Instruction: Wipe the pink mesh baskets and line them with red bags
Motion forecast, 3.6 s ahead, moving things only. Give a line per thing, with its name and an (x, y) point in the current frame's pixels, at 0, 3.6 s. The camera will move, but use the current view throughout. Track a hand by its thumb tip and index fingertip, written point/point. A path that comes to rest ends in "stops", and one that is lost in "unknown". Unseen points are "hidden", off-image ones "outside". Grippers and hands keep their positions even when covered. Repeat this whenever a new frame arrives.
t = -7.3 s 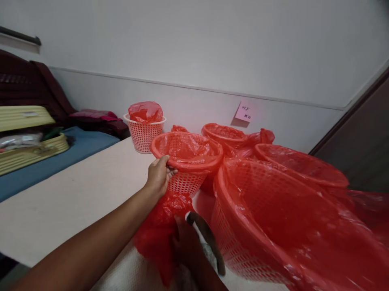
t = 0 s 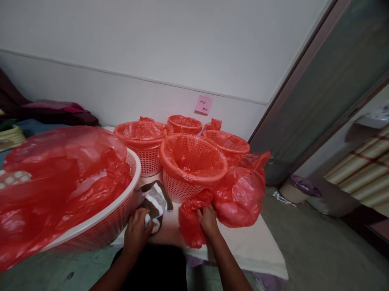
small crumpled red plastic bag: (194, 217) (184, 223)
brown, gray and white striped cloth: (153, 204) (117, 241)
filled red plastic bag: (61, 184) (69, 185)
left hand: (149, 219)/(149, 211) outside
right hand: (199, 208)/(197, 204) (112, 196)/(126, 163)

